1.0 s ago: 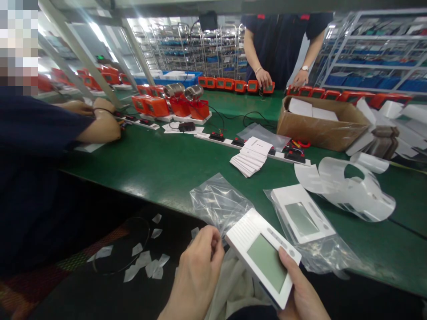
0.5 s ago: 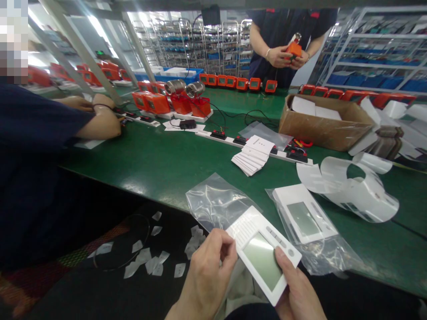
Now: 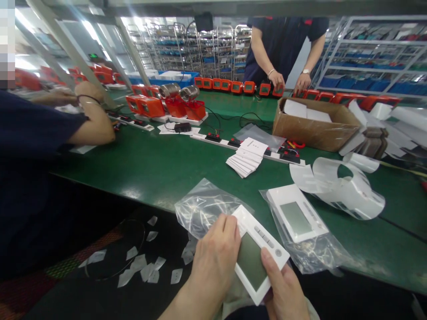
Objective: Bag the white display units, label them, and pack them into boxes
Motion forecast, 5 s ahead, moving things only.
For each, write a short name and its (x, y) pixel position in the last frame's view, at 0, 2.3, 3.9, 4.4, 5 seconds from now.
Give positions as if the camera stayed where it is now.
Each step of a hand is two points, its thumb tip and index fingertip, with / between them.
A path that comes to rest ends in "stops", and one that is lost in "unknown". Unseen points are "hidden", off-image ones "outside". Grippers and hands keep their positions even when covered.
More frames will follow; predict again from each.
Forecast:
white display unit: (254, 253) (214, 216) (239, 234) (245, 244) (279, 210)
white display unit: (296, 213) (296, 213) (254, 207) (258, 218) (264, 219)
clear plastic bag: (210, 213) (224, 226) (237, 234) (247, 245) (281, 217)
left hand: (233, 229)/(237, 236) (226, 230)/(218, 225) (250, 243)/(258, 237) (265, 261)/(269, 244) (265, 254)/(243, 211)
right hand: (264, 251)/(256, 243) (284, 250)/(284, 234) (247, 254)/(276, 219) (261, 258)/(270, 229) (289, 205)/(276, 212)

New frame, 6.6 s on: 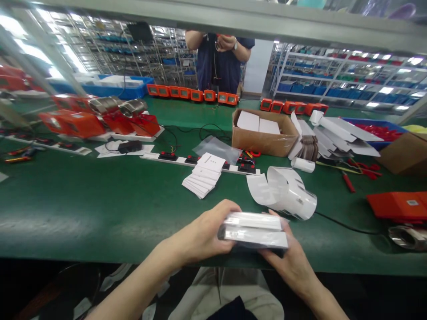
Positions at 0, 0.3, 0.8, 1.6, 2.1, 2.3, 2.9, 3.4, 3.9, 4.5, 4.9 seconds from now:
white display unit: (255, 237) (256, 238) (258, 238) (260, 226) stops
clear plastic bag: (252, 239) (256, 239) (254, 239) (255, 226) stops
strip of barcode labels: (284, 191) (284, 191) (284, 191) (284, 191) (278, 191) (279, 190) (271, 171) (274, 172) (277, 172) (278, 173) (280, 176)
left hand: (230, 242)/(244, 217) (241, 247)/(239, 218) (236, 258)/(231, 204) (195, 226)/(199, 198) (259, 167)/(255, 179) (282, 174)/(278, 182) (278, 136)/(275, 140) (283, 154)/(282, 153) (278, 166)/(285, 155) (279, 156)/(274, 162) (285, 157)/(285, 166)
right hand: (261, 244)/(266, 215) (262, 245)/(267, 217) (272, 244)/(279, 214) (299, 250)/(300, 224) (310, 198)/(308, 201) (301, 189)/(300, 196) (282, 176)/(282, 182) (283, 169)/(282, 177) (286, 166)/(285, 175) (294, 164)/(295, 162) (287, 163)/(286, 160)

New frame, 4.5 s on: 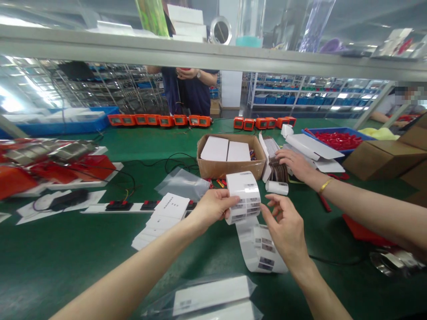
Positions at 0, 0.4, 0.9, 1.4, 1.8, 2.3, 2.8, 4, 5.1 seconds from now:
strip of barcode labels: (248, 213) (250, 218) (250, 217) (249, 218) (250, 218) (248, 218) (250, 218) (239, 236) (239, 236)
small white cardboard box: hidden hidden hidden hidden hidden hidden (318, 147) (314, 128) (138, 180)
small barcode label: hidden hidden hidden hidden hidden (247, 206) (249, 205) (355, 95) (136, 113)
left hand: (242, 198)/(239, 205) (249, 200)/(251, 209) (250, 203)/(253, 208) (251, 206)/(254, 208) (244, 194)/(247, 208) (246, 194)/(248, 207) (246, 193)/(248, 206) (209, 194)/(205, 187) (126, 151)/(115, 108)
right hand: (260, 206)/(262, 200) (252, 205)/(251, 201) (253, 204)/(254, 205) (254, 204)/(254, 203) (258, 204)/(254, 195) (253, 207)/(251, 208) (252, 207)/(254, 197) (341, 122)/(352, 97) (136, 89)/(194, 72)

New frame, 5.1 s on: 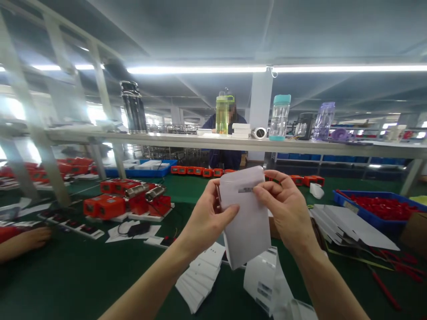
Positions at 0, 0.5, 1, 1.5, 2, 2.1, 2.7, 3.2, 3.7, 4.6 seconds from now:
white display unit: outside outside outside outside outside outside outside (269, 210) (203, 287) outside
clear plastic bag: outside outside outside outside outside outside outside (282, 207) (230, 267) (166, 310)
small white cardboard box: (245, 216) (245, 220) (244, 211) (221, 212) (195, 245) (192, 252) (180, 276) (186, 306) outside outside
small barcode label: (246, 189) (244, 188) (245, 190) (221, 202) (198, 226) (197, 230) (185, 245) hidden hidden hidden
left hand: (242, 203)/(233, 185) (243, 207)/(234, 186) (242, 215)/(232, 192) (218, 228)/(208, 205) (197, 250)/(184, 224) (195, 256)/(182, 229) (179, 273)/(173, 245) outside outside outside/(129, 307)
right hand: (255, 186)/(265, 174) (252, 184)/(263, 172) (251, 191)/(267, 177) (258, 236)/(265, 224) outside outside outside (277, 238)/(277, 213) (226, 284)/(221, 269) outside/(180, 268)

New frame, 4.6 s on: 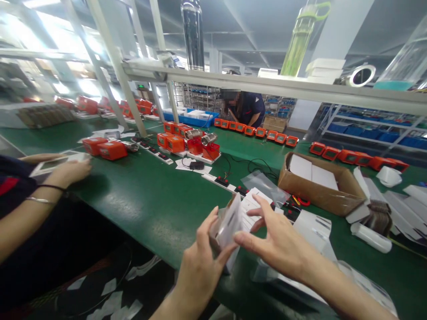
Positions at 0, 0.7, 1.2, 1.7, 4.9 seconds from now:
white display unit: (227, 229) (238, 237) hidden hidden hidden
clear plastic bag: (229, 222) (238, 235) hidden hidden hidden
small white cardboard box: (228, 238) (243, 235) (243, 229) (241, 230) outside
left hand: (231, 243)/(214, 212) (254, 248)/(235, 211) (258, 240)/(239, 211) (233, 217)/(227, 206) (268, 228)/(263, 221)
right hand: (237, 234)/(248, 200) (251, 222)/(236, 213) (244, 243)/(236, 211) (250, 239)/(232, 215) outside

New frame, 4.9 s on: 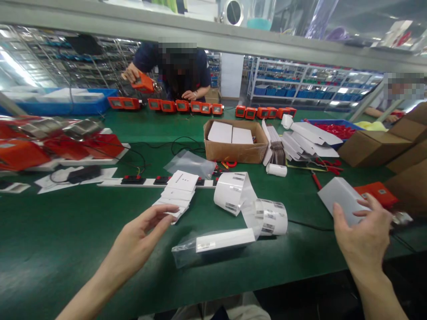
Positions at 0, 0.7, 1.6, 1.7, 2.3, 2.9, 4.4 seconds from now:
strip of barcode labels: (250, 204) (250, 204) (258, 197) (258, 198) (255, 196) (252, 193) hidden
small white cardboard box: (343, 202) (354, 203) stops
small barcode label: hidden hidden hidden hidden hidden (274, 205) (343, 98)
left hand: (176, 219)/(177, 211) (225, 194)/(223, 191) (269, 206)/(269, 205) (268, 209)/(270, 206) (278, 206)/(271, 207) (270, 200)/(272, 206) unknown
right hand: (335, 207)/(369, 194) (282, 195)/(283, 195) (291, 183)/(293, 180) (290, 182)/(292, 180) (288, 181)/(289, 180) (274, 205)/(273, 201) (340, 118)/(344, 107)

